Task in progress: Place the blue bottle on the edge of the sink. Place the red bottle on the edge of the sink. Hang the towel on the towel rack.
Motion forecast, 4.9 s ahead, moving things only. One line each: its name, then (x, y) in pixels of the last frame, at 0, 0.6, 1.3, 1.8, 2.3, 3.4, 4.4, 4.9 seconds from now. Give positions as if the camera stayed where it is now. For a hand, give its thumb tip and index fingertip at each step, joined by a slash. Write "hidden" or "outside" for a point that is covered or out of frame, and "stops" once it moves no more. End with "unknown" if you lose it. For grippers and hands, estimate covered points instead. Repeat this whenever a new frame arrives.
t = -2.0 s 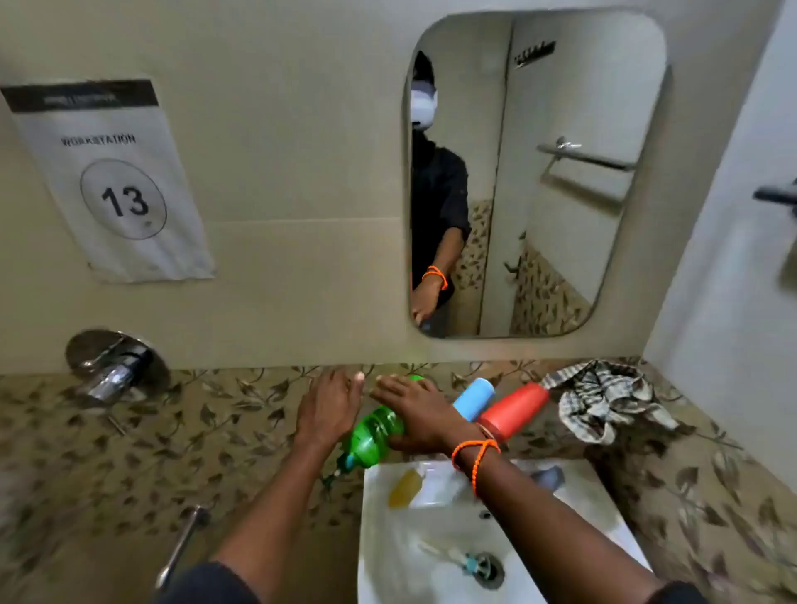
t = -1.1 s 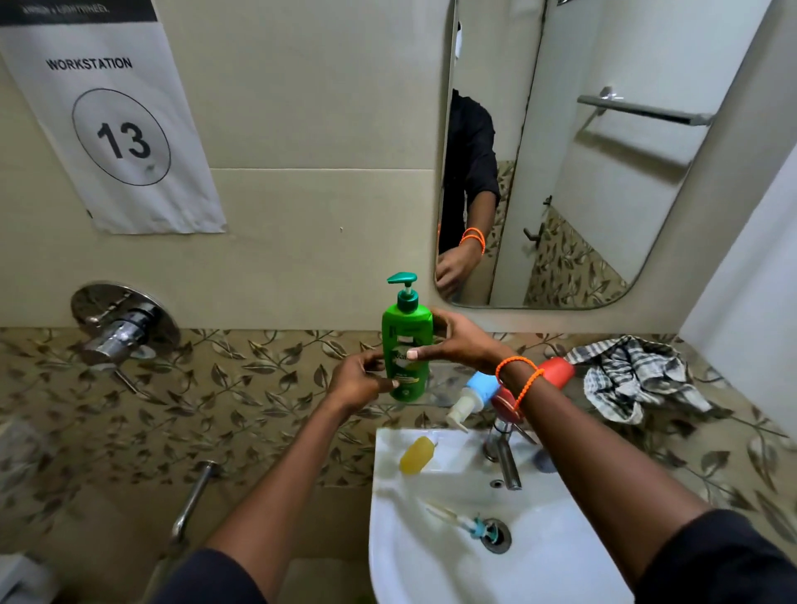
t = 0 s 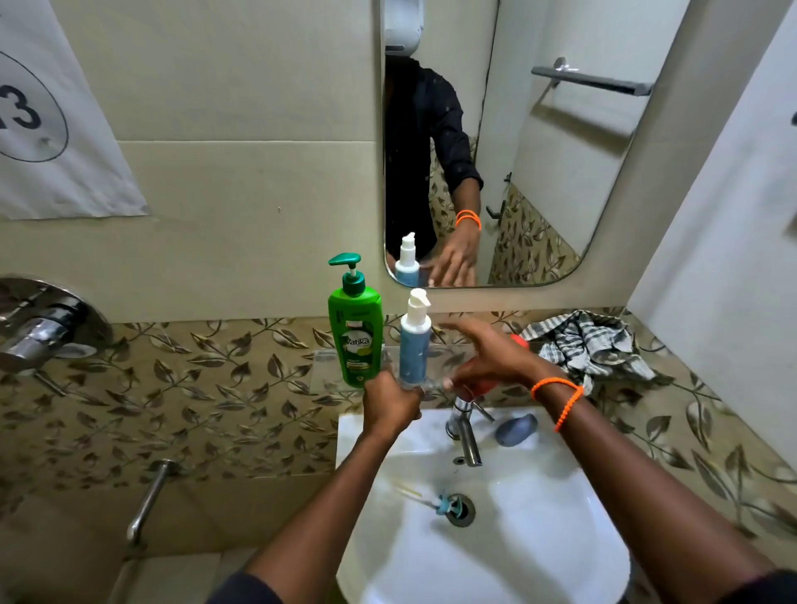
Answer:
red shampoo bottle: (496, 367) (486, 331) (473, 338) stops
checkered towel: (588, 345) (588, 345) (588, 345) (576, 349) (587, 349) (661, 327) outside outside
left hand: (417, 390)/(402, 373) (456, 392)/(443, 391) (482, 390)/(478, 399) (551, 375)/(551, 381) (550, 335)/(550, 336) (691, 154)/(730, 132) outside outside
right hand: (445, 384)/(439, 320) (474, 340)/(471, 315) (535, 342)/(546, 310) (604, 320)/(610, 322) (609, 315)/(603, 311) (778, 288)/(768, 289) unknown

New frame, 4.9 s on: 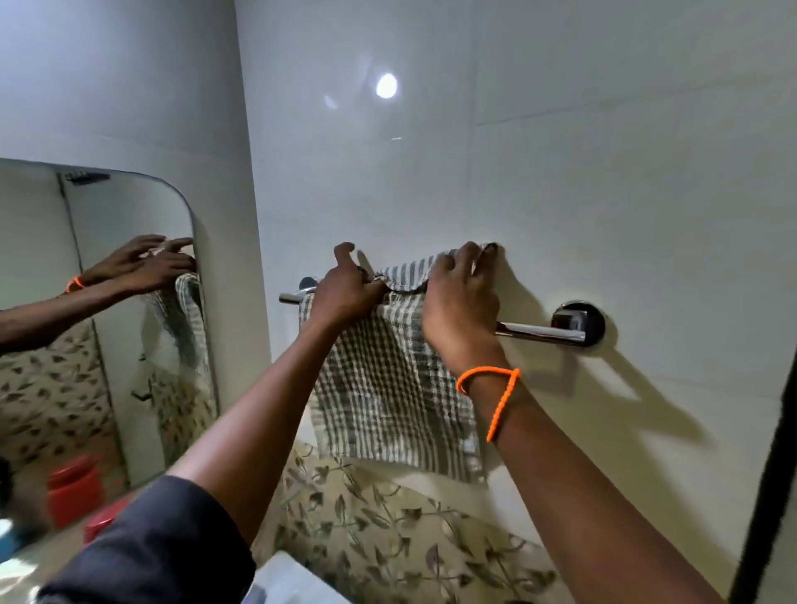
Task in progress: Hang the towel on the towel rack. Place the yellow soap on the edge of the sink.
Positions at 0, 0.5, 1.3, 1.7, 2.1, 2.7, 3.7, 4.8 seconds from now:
checkered towel: (392, 380) (430, 422) (415, 399) (409, 404) (404, 397) (417, 386) (355, 370) (355, 370)
left hand: (382, 285)/(351, 250) (381, 302)/(368, 314) (337, 279)/(330, 284) (384, 278)/(362, 318) (366, 284)/(344, 321) (367, 283)/(342, 315) outside outside
right hand: (447, 293)/(456, 260) (477, 280)/(466, 251) (476, 290)/(465, 279) (429, 296)/(448, 312) (431, 290)/(456, 314) (432, 279)/(471, 308) outside outside

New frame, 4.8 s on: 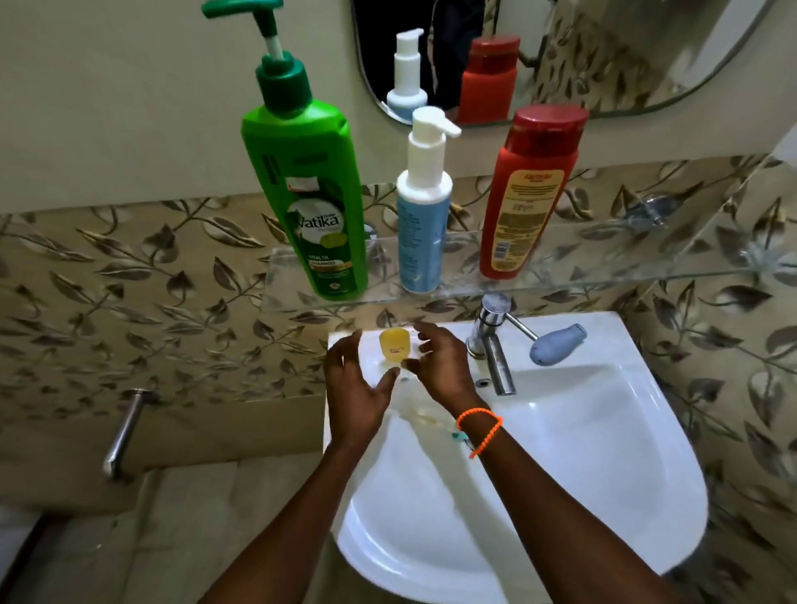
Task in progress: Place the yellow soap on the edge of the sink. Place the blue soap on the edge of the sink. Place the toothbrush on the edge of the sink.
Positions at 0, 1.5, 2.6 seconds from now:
small blue-gray soap tube: (557, 345) (572, 331) (583, 344)
left hand: (392, 370)/(357, 335) (514, 428)/(528, 419) outside
right hand: (405, 365)/(412, 333) (570, 357)/(580, 324) outside

